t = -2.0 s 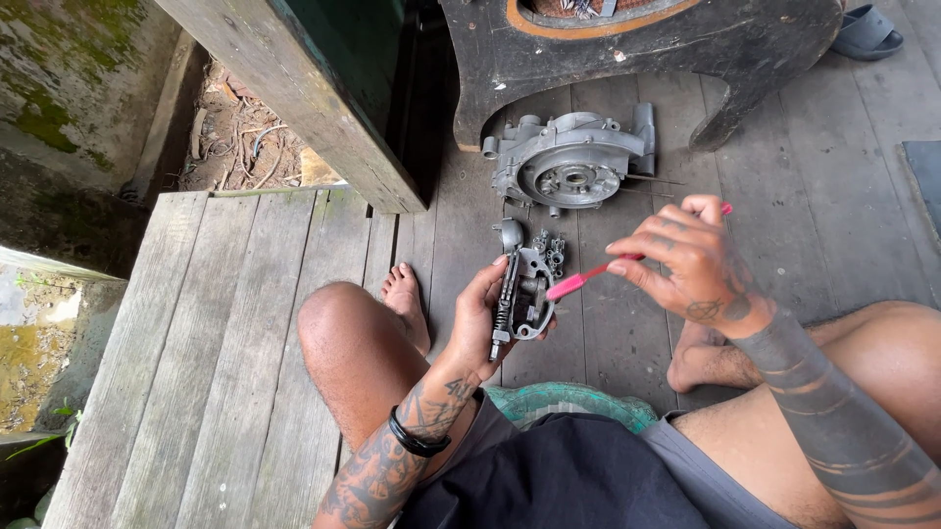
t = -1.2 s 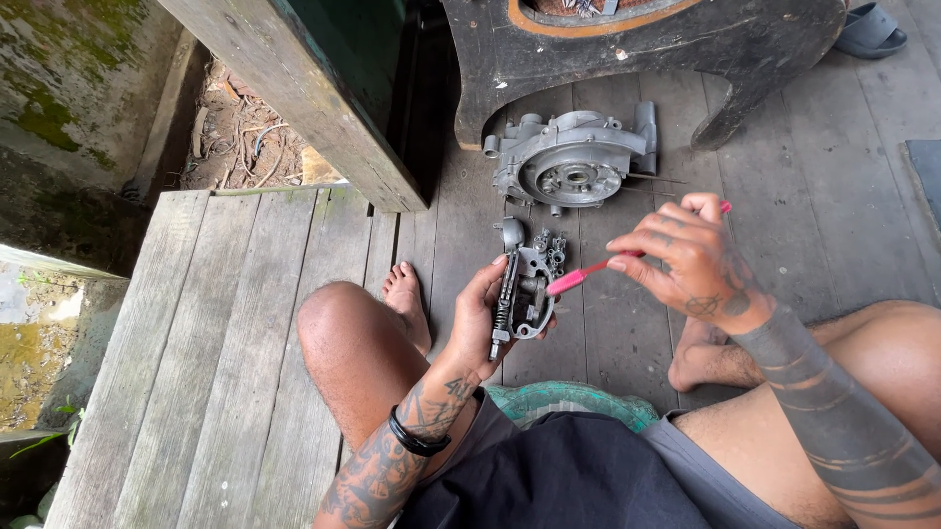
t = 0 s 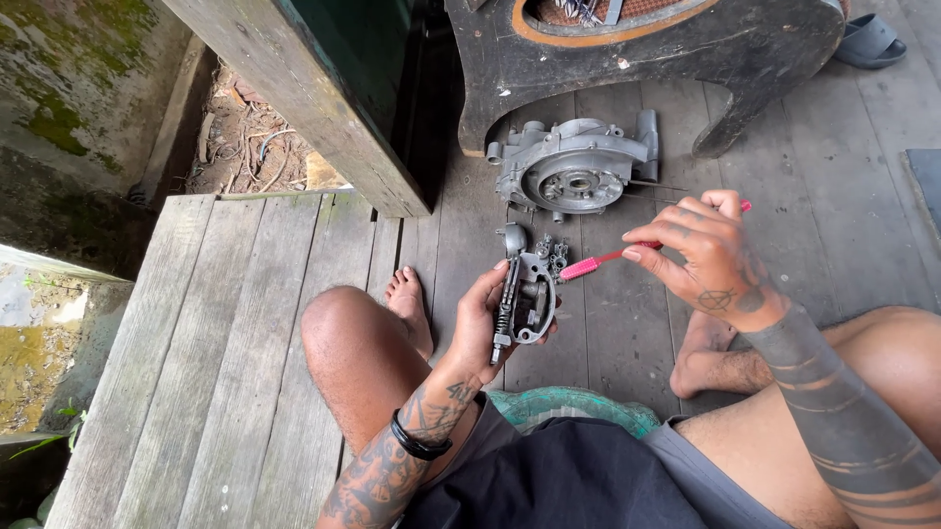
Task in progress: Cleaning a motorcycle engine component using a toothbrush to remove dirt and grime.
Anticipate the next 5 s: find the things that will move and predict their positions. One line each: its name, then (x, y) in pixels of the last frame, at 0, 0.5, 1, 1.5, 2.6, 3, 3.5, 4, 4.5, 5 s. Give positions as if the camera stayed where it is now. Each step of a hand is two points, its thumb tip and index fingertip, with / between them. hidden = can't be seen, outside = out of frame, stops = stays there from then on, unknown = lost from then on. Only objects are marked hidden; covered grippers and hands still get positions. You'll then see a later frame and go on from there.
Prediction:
pink and red toothbrush: (644, 245) (636, 260) (642, 251) (635, 255) (633, 259) (632, 260) (649, 243) (633, 260) (646, 247) (636, 259)
right hand: (625, 243)/(630, 242) (615, 260)/(619, 256) (620, 249)/(623, 247) (616, 256)/(620, 251) (613, 257)/(618, 255) (613, 259)/(618, 257) (626, 243)/(632, 239) (614, 260)/(618, 257) (624, 245)/(629, 242) (614, 260)/(618, 256)

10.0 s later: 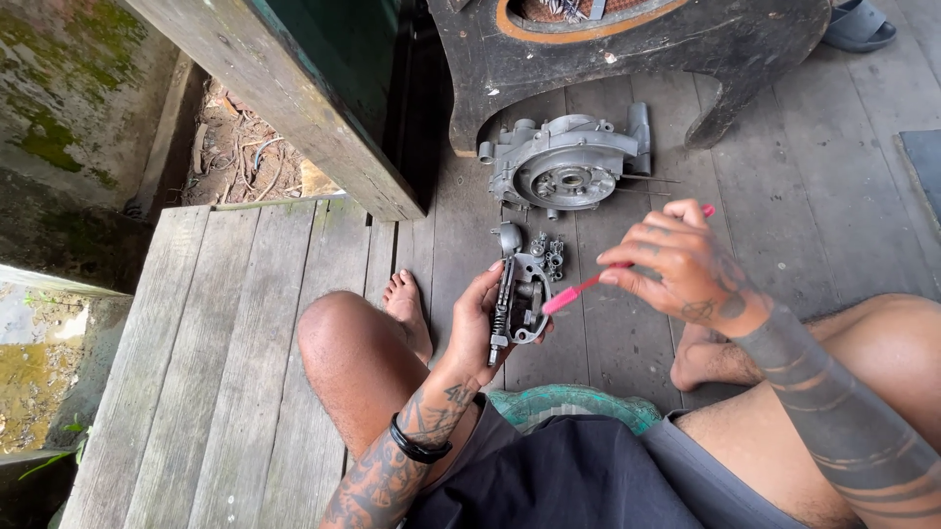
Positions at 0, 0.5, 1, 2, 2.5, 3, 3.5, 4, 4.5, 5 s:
small metal gear selector housing with spring: (520, 300) (519, 298) (520, 294) (514, 193) (492, 192) (493, 185) (517, 179) (520, 170) (510, 172) (509, 173)
pink and red toothbrush: (619, 267) (632, 250) (611, 277) (624, 160) (615, 88) (615, 118) (635, 116) (609, 135) (610, 154) (608, 166)
left hand: (494, 255)/(534, 283) (490, 255)/(533, 282) (495, 253)/(531, 279) (493, 139)/(532, 163) (475, 153)/(499, 166) (475, 149)/(498, 159) (503, 142)/(522, 154) (500, 136)/(519, 145) (491, 132)/(516, 150) (490, 131)/(521, 140)
right hand: (601, 270)/(605, 265) (614, 254)/(618, 249) (592, 282)/(597, 276) (605, 175)/(603, 162) (593, 101)/(597, 93) (595, 135)/(594, 120) (617, 127)/(616, 118) (610, 141)/(617, 148) (614, 155)/(615, 156) (603, 171)/(604, 164)

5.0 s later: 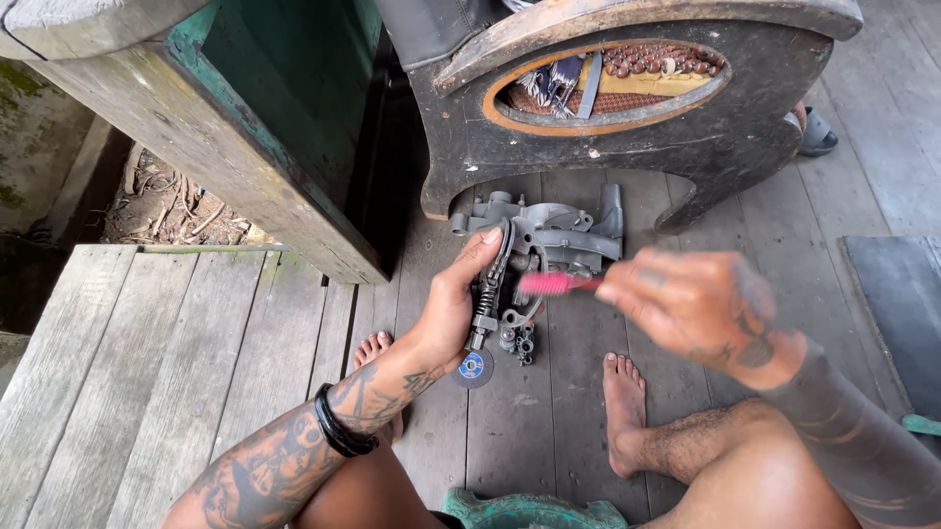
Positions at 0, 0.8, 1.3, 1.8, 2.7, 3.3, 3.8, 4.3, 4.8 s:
pink and red toothbrush: (615, 287) (617, 277) (610, 299) (635, 264) (618, 277) (623, 276) (628, 251) (618, 261) (609, 275)
left hand: (490, 235)/(520, 242) (486, 232)/(531, 248) (489, 235)/(525, 241) (490, 240)/(517, 254) (497, 240)/(531, 254) (499, 243)/(537, 262) (488, 234)/(533, 256) (486, 228)/(526, 268) (489, 227)/(529, 270)
right hand: (610, 291)/(610, 282) (615, 280)/(616, 267) (598, 303)/(599, 293) (619, 271)/(619, 258) (608, 284)/(603, 274) (614, 287)/(607, 276) (616, 257)/(609, 251) (604, 260)/(601, 263) (596, 273)/(593, 276)

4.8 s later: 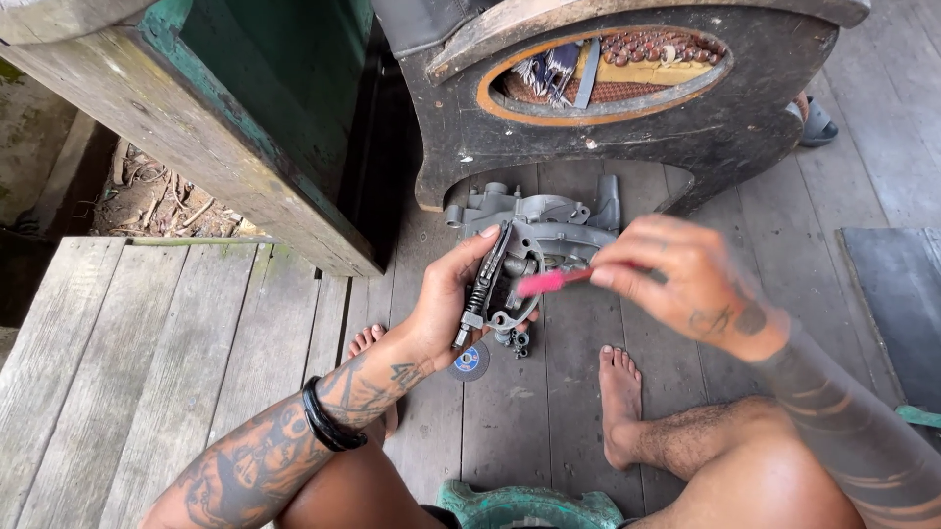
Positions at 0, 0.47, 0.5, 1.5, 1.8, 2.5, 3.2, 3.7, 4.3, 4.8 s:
small metal gear selector housing with spring: (503, 279) (505, 281) (505, 281) (505, 281) (510, 285) (517, 304) (518, 309) (515, 303) stops
pink and red toothbrush: (610, 269) (619, 259) (616, 274) (593, 306) (587, 310) (587, 301) (627, 255) (631, 263) (629, 267) (620, 271)
left hand: (488, 219)/(528, 263) (488, 219)/(531, 265) (489, 220)/(531, 265) (485, 222)/(527, 258) (487, 233)/(528, 270) (514, 258)/(546, 277) (516, 259)/(545, 290) (512, 252)/(546, 287) (510, 251)/(535, 277) (510, 250)/(550, 271)
right hand: (597, 266)/(594, 269) (604, 264)/(602, 269) (601, 269)/(599, 275) (578, 306)/(574, 305) (571, 314)/(565, 308) (576, 312)/(574, 294) (615, 267)/(613, 251) (619, 277)/(617, 258) (615, 282)/(613, 263) (605, 281)/(604, 265)

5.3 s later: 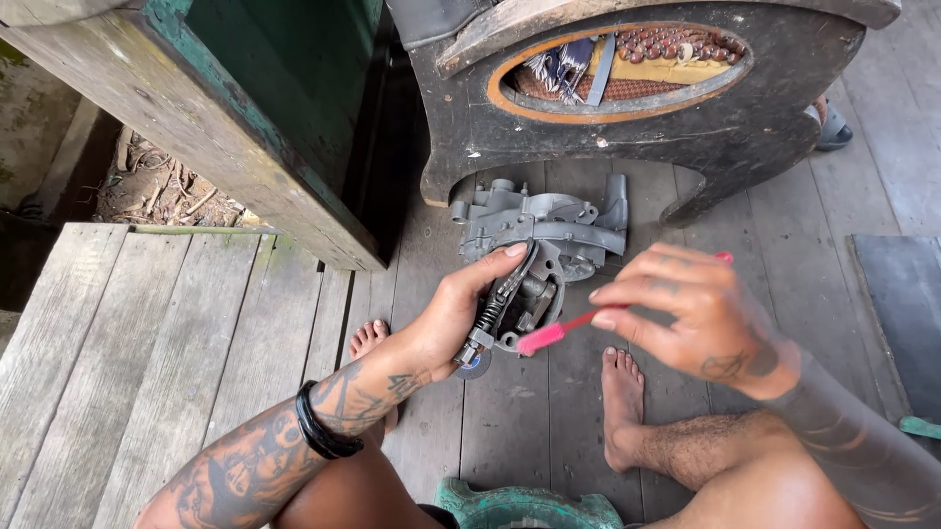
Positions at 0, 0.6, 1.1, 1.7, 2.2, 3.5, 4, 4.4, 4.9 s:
pink and red toothbrush: (615, 307) (616, 301) (621, 276) (620, 282) (603, 314) (617, 286) (604, 320) stops
right hand: (605, 321)/(599, 302) (603, 313)/(599, 297) (607, 286)/(606, 270) (605, 292)/(603, 277) (590, 328)/(585, 308) (601, 297)/(599, 279) (590, 330)/(586, 313) stops

